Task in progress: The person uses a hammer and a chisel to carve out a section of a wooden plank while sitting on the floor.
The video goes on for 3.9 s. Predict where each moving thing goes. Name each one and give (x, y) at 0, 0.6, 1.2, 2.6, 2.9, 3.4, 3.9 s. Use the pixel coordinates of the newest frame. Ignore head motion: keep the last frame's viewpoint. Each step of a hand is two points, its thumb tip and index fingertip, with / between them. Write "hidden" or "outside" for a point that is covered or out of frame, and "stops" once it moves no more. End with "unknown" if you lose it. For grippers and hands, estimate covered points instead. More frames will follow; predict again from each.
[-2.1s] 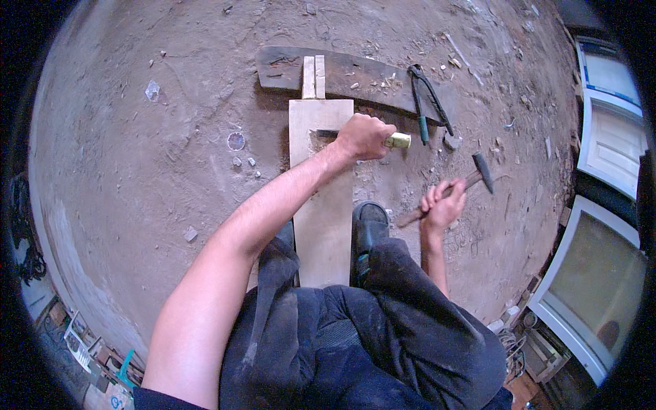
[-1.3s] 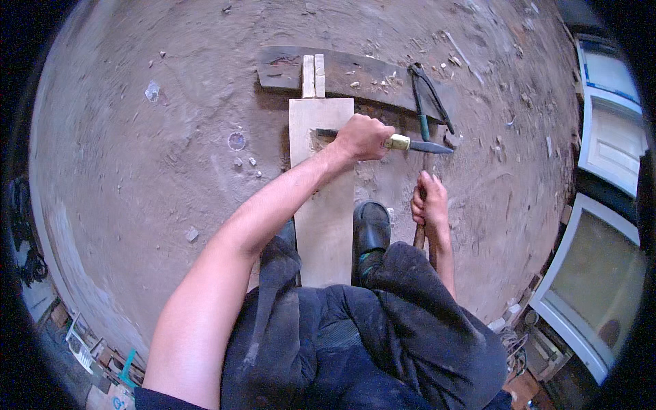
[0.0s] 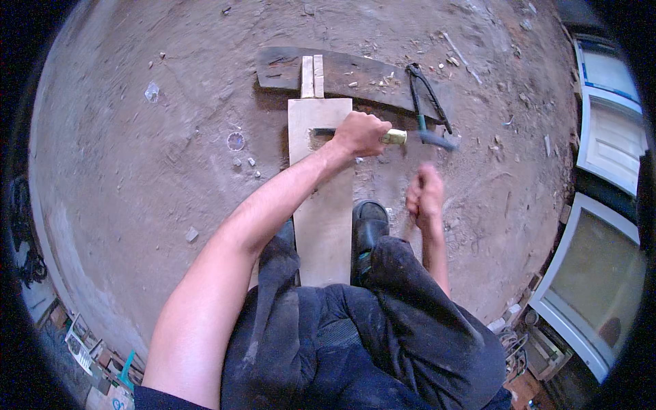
chisel with yellow-green handle: (391, 136) (391, 136) (405, 147) (387, 127) (380, 163) (395, 185) (403, 169)
hammer with wooden handle: (426, 172) (451, 183) (445, 181) stops
left hand: (381, 142)/(379, 135) (378, 142)/(379, 133) (395, 154)/(395, 144) (379, 134)/(377, 129) (369, 164)/(371, 156) (384, 187)/(386, 179) (393, 169)/(392, 161)
right hand: (447, 165)/(435, 174) (453, 170)/(440, 177) (454, 174)/(441, 184) (452, 179)/(440, 189) stops

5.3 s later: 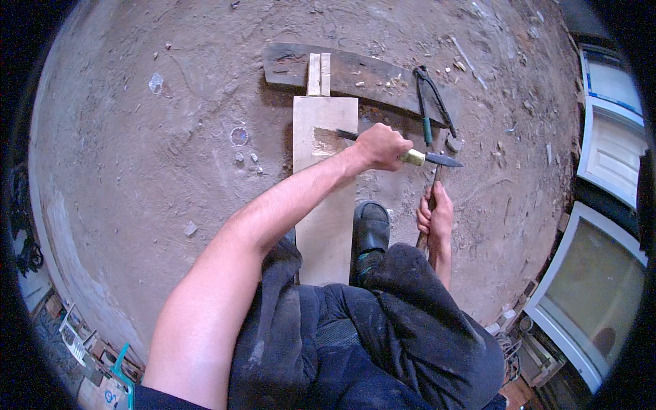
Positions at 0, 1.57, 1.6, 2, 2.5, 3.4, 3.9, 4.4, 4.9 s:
chisel with yellow-green handle: (408, 156) (410, 143) (411, 140) (411, 134) (409, 130) (408, 129) (406, 136) (404, 132) (409, 134)
hammer with wooden handle: (435, 190) (451, 185) (452, 186) (459, 193) (443, 165) (461, 165) (452, 159) (442, 165) (456, 171)
left hand: (394, 160)/(395, 151) (400, 150)/(399, 141) (401, 148)/(399, 139) (401, 140)/(399, 132) (399, 137)/(398, 127) (399, 138)/(397, 128) stops
right hand: (445, 184)/(432, 196) (461, 181)/(445, 189) (462, 182)/(446, 190) (469, 186)/(453, 194) (463, 154)/(452, 166) (477, 153)/(461, 159) (459, 145)/(448, 159) (451, 153)/(443, 168) (465, 158)/(451, 165)

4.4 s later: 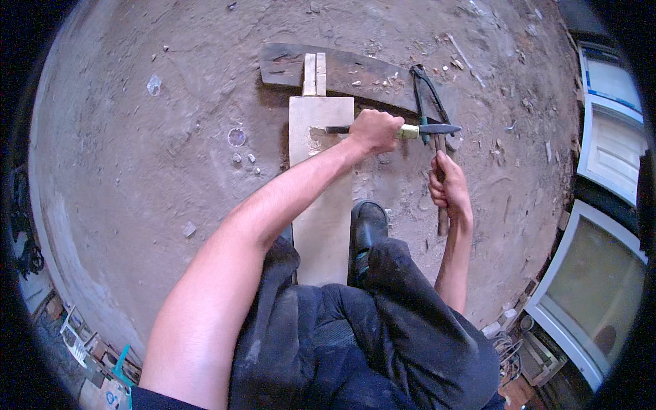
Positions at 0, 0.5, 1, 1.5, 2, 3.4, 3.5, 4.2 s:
hammer with wooden handle: (441, 164) (455, 171) (447, 160) (459, 163) (448, 173) stops
right hand: (450, 152)/(442, 168) (465, 157)/(450, 164) (456, 148)/(446, 162) (470, 152)/(453, 161) (464, 160)/(449, 167) (463, 163)/(447, 172) stops

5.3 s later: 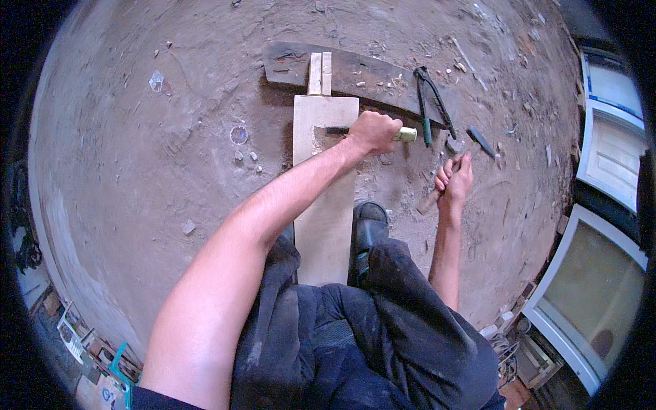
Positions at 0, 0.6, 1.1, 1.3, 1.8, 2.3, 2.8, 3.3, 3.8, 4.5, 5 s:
chisel with yellow-green handle: (401, 134) (400, 130) (398, 127) (401, 126) (396, 130) (399, 126) (395, 129) (398, 130) (390, 128) (399, 149) (407, 187)
hammer with wooden handle: (457, 166) (455, 163) (431, 163) (459, 163) (432, 161) (458, 159) (430, 164) (456, 161) (427, 165) (457, 174) (458, 181)
left hand: (389, 139)/(388, 133) (389, 140)/(388, 129) (389, 135)/(386, 126) (390, 134)/(388, 125) (386, 135)/(386, 127) (387, 133)/(386, 126) (385, 135)/(384, 127) (387, 137)/(385, 130) (383, 134)/(381, 128) (393, 154)/(390, 145) (402, 186)/(401, 179)
right hand: (463, 152)/(451, 160) (455, 149)/(445, 160) (442, 149)/(433, 162) (467, 148)/(455, 156) (448, 147)/(440, 160) (465, 145)/(453, 156) (447, 149)/(440, 162) (464, 148)/(452, 160) (446, 149)/(436, 161) (468, 164)/(454, 173) (467, 172)/(454, 180)

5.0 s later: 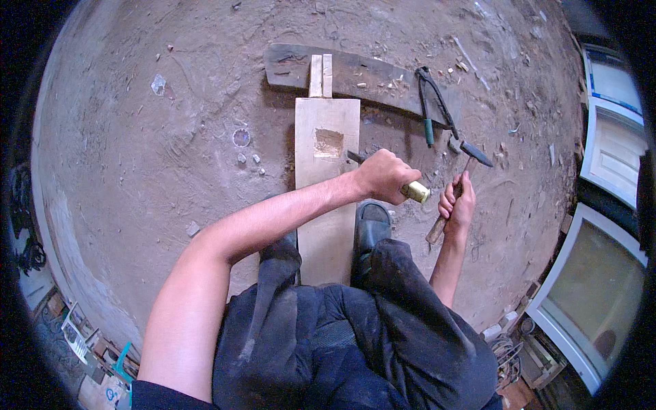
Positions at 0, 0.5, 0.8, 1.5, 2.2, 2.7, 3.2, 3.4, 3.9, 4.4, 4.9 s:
chisel with yellow-green handle: (410, 189) (414, 178) (411, 181) (381, 192) (396, 197) (398, 186) (380, 171) (404, 193) (387, 198) (377, 197) (355, 191)
hammer with wooden handle: (460, 182) (461, 188) (462, 187) (466, 191) (468, 193) (467, 192) (472, 195) (474, 199) (473, 198) (474, 196) (446, 188)
left hand: (405, 188)/(403, 181) (400, 179)/(399, 171) (395, 185)/(396, 175) (366, 194)/(370, 183) (377, 192)/(383, 182) (380, 186)/(389, 176) (369, 180)/(372, 171) (387, 188)/(391, 179) (373, 191)/(380, 180) (383, 190)/(377, 180) (365, 194)/(352, 179)
right hand: (469, 174)/(457, 182) (470, 178)/(458, 187) (470, 179)/(459, 188) (475, 184)/(463, 193) (476, 182)/(464, 190) (479, 185)/(466, 193) (482, 187)/(469, 195) (483, 190)/(471, 198) (482, 189)/(470, 197) (484, 188)/(471, 195) (445, 193)/(439, 189)

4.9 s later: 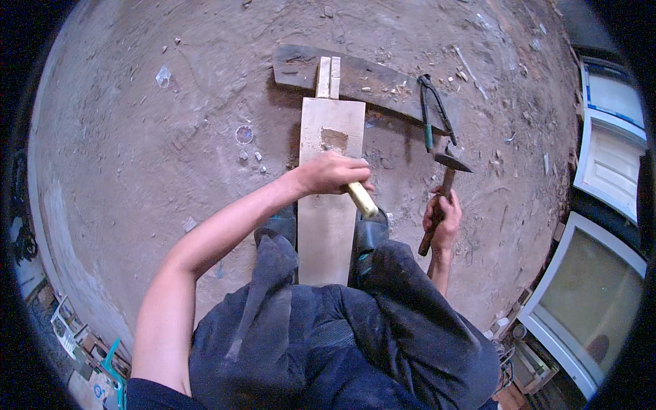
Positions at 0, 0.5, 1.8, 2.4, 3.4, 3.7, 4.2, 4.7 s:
chisel with yellow-green handle: (357, 191) (260, 167) (324, 185) (331, 189) (314, 148) (345, 146) (375, 168) (389, 130)
hammer with wooden handle: (445, 191) (413, 188) (373, 218) (375, 224) (337, 202) (339, 204) (342, 204) (333, 209)
left hand: (366, 193)/(354, 179) (291, 167)/(281, 166) (349, 207)/(336, 199) (355, 207)/(342, 199) (312, 137)/(324, 136) (343, 154)/(343, 140) (346, 198)/(333, 171) (344, 194)/(340, 170)
right hand: (443, 195)/(438, 192) (415, 214)/(407, 177) (381, 176)/(354, 204) (386, 184)/(357, 204) (349, 175)/(349, 171) (347, 165)/(343, 157) (361, 182)/(370, 170) (390, 141)/(394, 134)

